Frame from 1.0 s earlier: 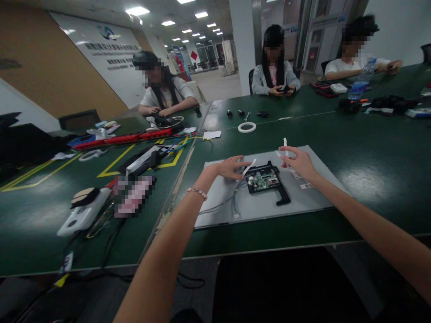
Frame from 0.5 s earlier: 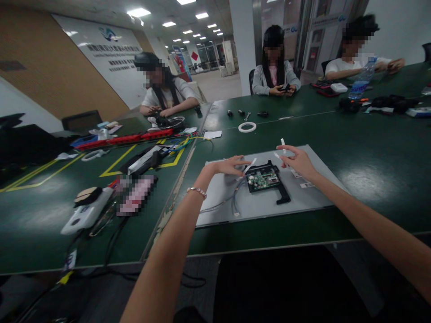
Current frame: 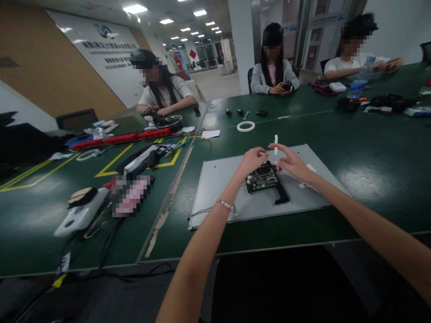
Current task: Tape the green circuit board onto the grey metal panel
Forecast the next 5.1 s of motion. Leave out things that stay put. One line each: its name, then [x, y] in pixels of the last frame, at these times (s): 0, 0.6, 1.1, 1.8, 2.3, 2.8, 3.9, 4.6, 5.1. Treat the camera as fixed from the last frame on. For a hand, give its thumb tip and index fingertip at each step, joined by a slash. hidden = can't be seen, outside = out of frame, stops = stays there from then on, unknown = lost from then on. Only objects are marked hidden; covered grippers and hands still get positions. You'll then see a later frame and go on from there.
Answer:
white tape strip: [276, 144] [274, 144] [280, 146] [281, 147] [281, 147] [281, 146] [291, 179] [285, 184] [288, 183]
left hand: [268, 155]/[268, 154] [262, 153]/[264, 153] [261, 157]/[264, 158] [262, 163]/[266, 160] [262, 167]/[266, 164] [261, 168]/[266, 164] [260, 164]/[266, 156] [280, 203]/[278, 182] [289, 210]/[285, 191]
right hand: [278, 163]/[271, 145] [274, 164]/[269, 146] [276, 163]/[273, 149] [274, 165]/[271, 153] [275, 165]/[270, 154] [282, 171]/[273, 159] [306, 174]/[301, 176] [285, 184]/[280, 177] [285, 187]/[281, 182]

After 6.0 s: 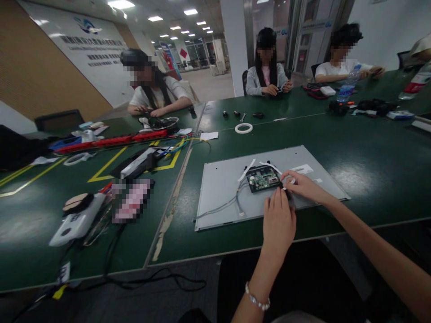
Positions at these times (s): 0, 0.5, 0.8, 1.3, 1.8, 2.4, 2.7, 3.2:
grey metal panel: [267, 187] [267, 187] [267, 187] [267, 187] [268, 185] [279, 180] [300, 175] hidden
green circuit board in black bracket: [263, 179] [263, 179] [263, 179] [263, 179] [263, 179] [272, 177] [289, 170] hidden
white tape strip: [247, 170] [247, 170] [247, 170] [247, 170] [247, 170] [256, 168] [275, 159] hidden
white tape strip: [272, 166] [272, 166] [272, 166] [272, 166] [272, 166] [281, 164] [300, 160] hidden
white tape strip: [288, 186] [287, 189] [284, 190] [284, 189] [288, 189] [289, 190] [304, 185] hidden
left hand: [291, 209]/[286, 190] [293, 209]/[287, 192] [293, 209]/[287, 192] [290, 210]/[285, 194] [288, 212]/[281, 191] [279, 214]/[273, 195] stops
right hand: [284, 186]/[281, 182] [290, 187]/[287, 181] [293, 196]/[283, 189] [293, 204]/[286, 187] [303, 208]/[295, 181] [311, 207]/[304, 183] [325, 204]/[322, 182] unknown

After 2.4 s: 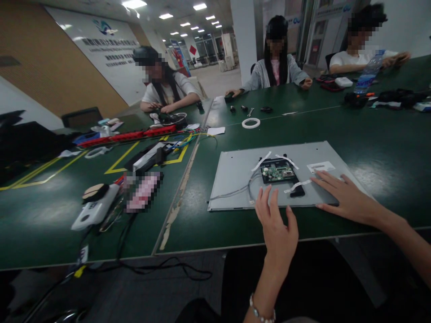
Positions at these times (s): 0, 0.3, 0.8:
grey metal panel: [286, 175] [308, 171] hidden
green circuit board in black bracket: [277, 170] [297, 164] hidden
white tape strip: [261, 161] [283, 153] hidden
white tape strip: [288, 159] [309, 155] hidden
white tape strip: [296, 186] [313, 182] hidden
right hand: [320, 205]/[313, 179] [335, 202]/[333, 179] unknown

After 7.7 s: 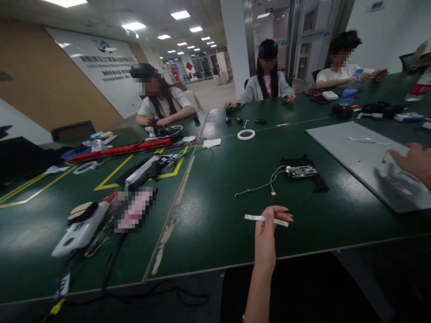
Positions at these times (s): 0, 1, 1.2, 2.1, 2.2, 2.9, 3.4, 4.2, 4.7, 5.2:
white tape strip: [361, 140] [361, 140] [358, 141] [374, 127] [377, 123] [264, 163] [259, 160] [254, 164] [246, 166] [244, 166]
white tape strip: [386, 156] [391, 136] [382, 127] [374, 141] [372, 144] [281, 181] [271, 163] [263, 163] [253, 166] [250, 166]
white tape strip: [267, 220] [268, 219] [268, 221] [270, 220] [268, 216] [253, 172] [253, 172] [256, 174] [249, 174] [246, 173]
left hand: [271, 207]/[287, 210] [274, 207]/[290, 212] [275, 208]/[290, 213] [277, 208]/[291, 212] [275, 206]/[288, 210] [268, 167]/[270, 165] [264, 164]/[268, 160] [266, 166]/[270, 170] [257, 165]/[263, 166] [253, 166]/[256, 165]
right hand: [388, 150]/[412, 148] [390, 133]/[388, 131] [370, 139]/[376, 139] [392, 133]/[384, 136] [374, 135]/[368, 137] [267, 171]/[264, 175] [270, 172]/[268, 172] [270, 173]/[268, 171] [280, 164]/[279, 149] [288, 169]/[290, 160]

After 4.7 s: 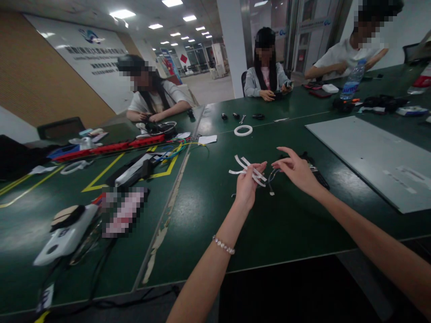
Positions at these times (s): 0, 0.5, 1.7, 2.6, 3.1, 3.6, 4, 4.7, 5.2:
grey metal panel: [372, 156] [372, 156] [376, 156] [354, 160] [326, 163] [312, 165] [311, 169] stops
green circuit board in black bracket: [310, 167] [299, 167] [228, 193] [228, 193] [228, 193] [228, 193] [228, 193] [222, 191] [278, 162]
white tape strip: [243, 166] [240, 165] [222, 163] [220, 162] [208, 162] [197, 162] [196, 164] [189, 162] [195, 161]
white tape strip: [251, 167] [247, 166] [230, 163] [228, 162] [216, 162] [205, 161] [204, 163] [197, 160] [203, 160]
white tape strip: [246, 175] [243, 174] [226, 171] [225, 170] [215, 168] [206, 169] [204, 171] [199, 169] [203, 168]
left hand: [255, 165]/[261, 166] [251, 165]/[254, 165] [234, 161]/[235, 161] [232, 161]/[233, 159] [220, 160]/[221, 158] [210, 160]/[210, 157] [208, 161]/[208, 159] [204, 159]/[205, 158] [209, 160]/[211, 159]
right hand: [279, 163]/[278, 147] [288, 168]/[289, 158] [334, 150]/[349, 149] [318, 168]/[319, 157] [310, 183]/[303, 166] [311, 192]/[297, 174] [282, 203]/[267, 186] [243, 209]/[241, 204] [289, 184]/[289, 181]

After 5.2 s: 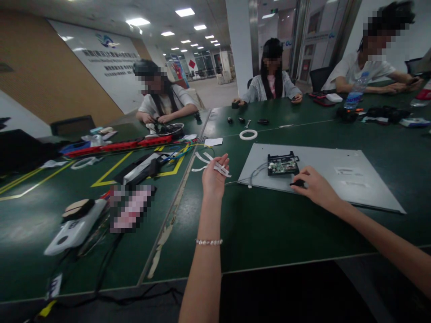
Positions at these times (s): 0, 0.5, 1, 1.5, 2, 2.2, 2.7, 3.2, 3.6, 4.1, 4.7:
grey metal panel: [317, 173] [317, 173] [307, 170] [286, 182] [280, 187] [283, 186] [283, 186] [284, 186] [281, 187] [275, 192] [275, 192]
green circuit board in black bracket: [283, 166] [293, 166] [289, 166] [273, 178] [267, 183] [267, 182] [272, 180] [279, 179] [278, 180] [273, 183] [273, 182]
white tape strip: [203, 161] [207, 160] [209, 161] [210, 161] [213, 163] [214, 162] [214, 163] [215, 163] [216, 163] [219, 164] [222, 163]
white tape strip: [211, 160] [215, 161] [217, 160] [218, 161] [221, 163] [221, 162] [221, 163] [222, 163] [224, 163] [227, 164] [229, 163]
white tape strip: [211, 168] [213, 168] [215, 168] [215, 168] [217, 170] [217, 170] [217, 170] [218, 170] [220, 170] [222, 171] [225, 170]
left hand: [217, 160]/[219, 159] [220, 161]/[223, 160] [221, 161]/[224, 160] [223, 162]/[225, 161] [225, 163]/[227, 162] [226, 163]/[228, 163] [226, 163]/[228, 163] [227, 164]/[229, 163] [228, 164]/[231, 163] [231, 165]/[233, 164] [235, 165]/[237, 165]
right hand: [293, 187]/[293, 184] [348, 164]/[358, 156] [338, 169]/[339, 159] [322, 174]/[318, 163] [311, 175]/[306, 163] [292, 186]/[284, 163] [283, 189]/[273, 162] [304, 167]/[300, 157] [303, 172]/[299, 162] [300, 173]/[295, 164] [312, 176]/[308, 174]

